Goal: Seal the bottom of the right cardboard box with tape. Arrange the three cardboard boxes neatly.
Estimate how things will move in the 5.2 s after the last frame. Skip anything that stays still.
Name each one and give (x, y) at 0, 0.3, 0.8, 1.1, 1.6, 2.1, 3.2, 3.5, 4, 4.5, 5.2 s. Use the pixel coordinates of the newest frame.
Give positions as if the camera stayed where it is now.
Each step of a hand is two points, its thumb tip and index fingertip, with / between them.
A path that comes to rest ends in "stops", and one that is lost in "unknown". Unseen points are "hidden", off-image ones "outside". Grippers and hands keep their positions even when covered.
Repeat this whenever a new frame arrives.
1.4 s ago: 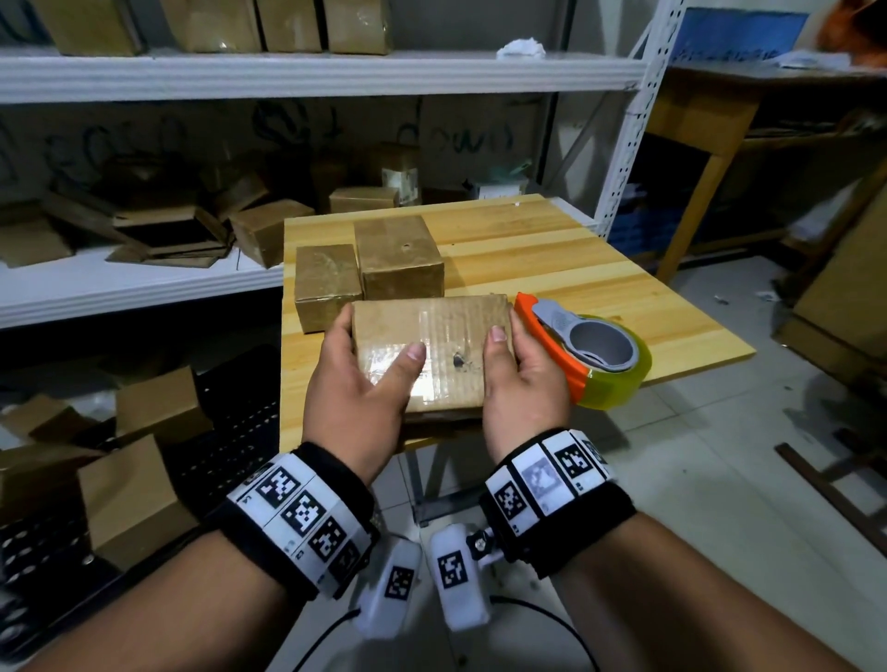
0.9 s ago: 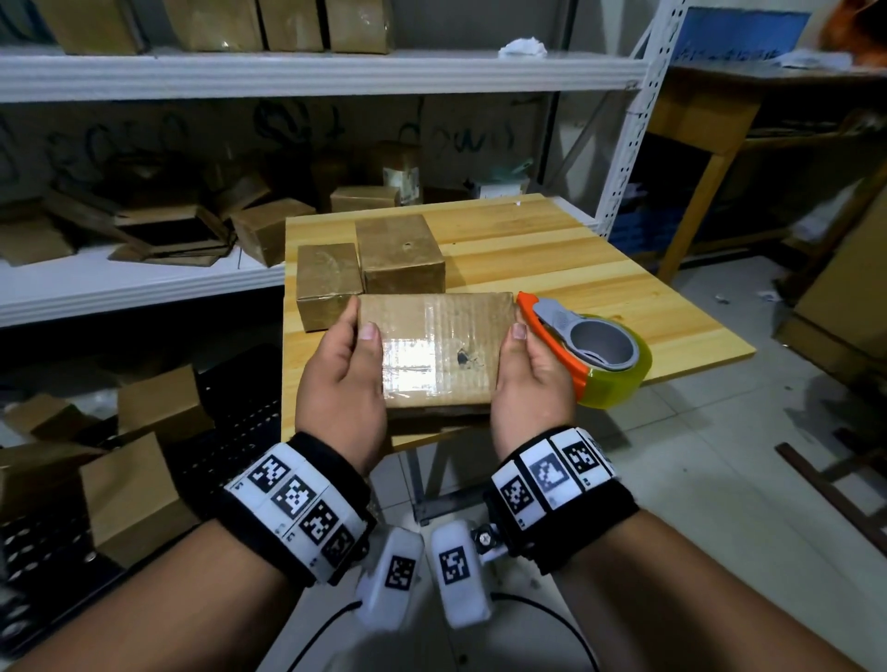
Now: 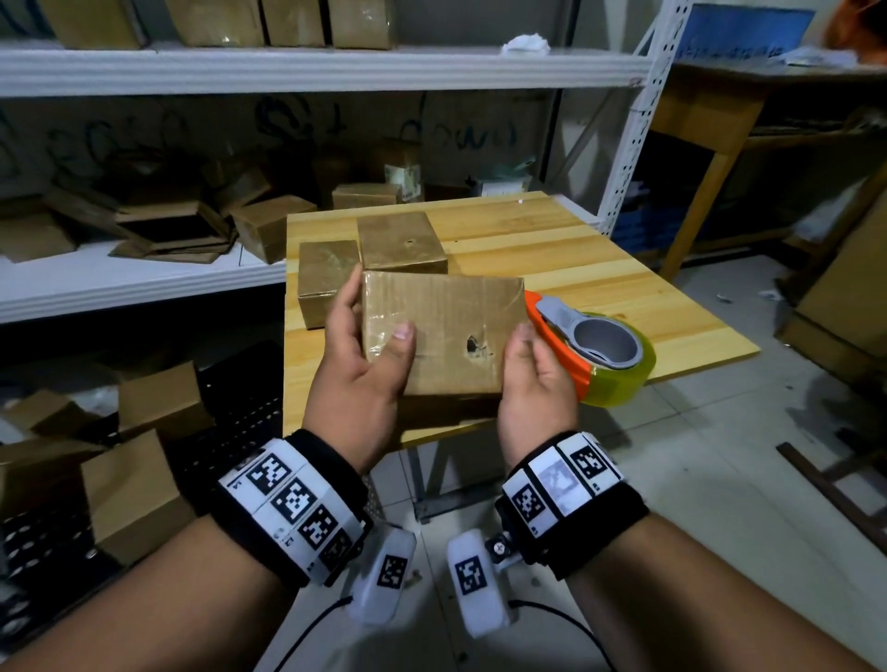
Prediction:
taped brown cardboard box: (443, 339) (434, 320) (432, 327) (445, 340) (447, 318) (453, 308) (462, 298) (500, 289) (553, 253) (531, 160) (491, 244)
left hand: (403, 325)/(361, 265) (380, 293)/(347, 258) (369, 301)/(404, 299) (383, 308)/(414, 296) (408, 287)/(372, 282) (350, 288)/(362, 292) (392, 316)/(369, 276) (393, 280)/(373, 252) (539, 268)/(464, 202) (522, 183)/(473, 117) (486, 253)/(462, 196)
right hand: (522, 323)/(506, 315) (535, 301)/(509, 308) (490, 292)/(520, 275) (428, 351)/(510, 283) (486, 320)/(456, 307) (533, 317)/(473, 290) (490, 359)/(564, 259) (501, 371)/(595, 241) (511, 350)/(612, 223) (628, 232)/(638, 214) (666, 229)/(630, 236)

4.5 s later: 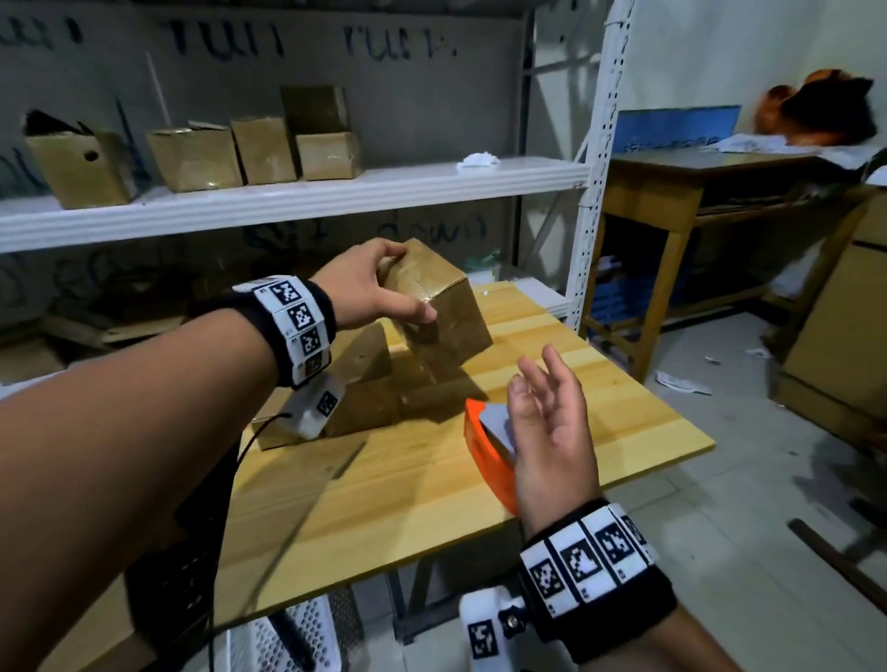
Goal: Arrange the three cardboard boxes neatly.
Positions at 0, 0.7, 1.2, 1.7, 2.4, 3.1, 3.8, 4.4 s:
taped brown cardboard box: (435, 305) (429, 361) (418, 357) stops
orange tape dispenser with yellowish tape roll: (504, 452) (504, 452) (504, 452) (504, 452) (504, 452) (504, 452) (548, 480) (610, 416)
left hand: (440, 316)/(404, 252) (430, 365)/(411, 308) (417, 320)/(389, 300) (311, 348)/(296, 325) (288, 403)/(250, 354) (317, 377)/(294, 355) (473, 391)/(496, 434) (545, 328)/(555, 378)
right hand: (519, 373)/(546, 339) (565, 359)/(541, 360) (566, 359)/(532, 361) (501, 356)/(496, 357) (403, 317)/(437, 341) (458, 311)/(489, 332) (592, 431)/(571, 456) (647, 379)/(619, 414)

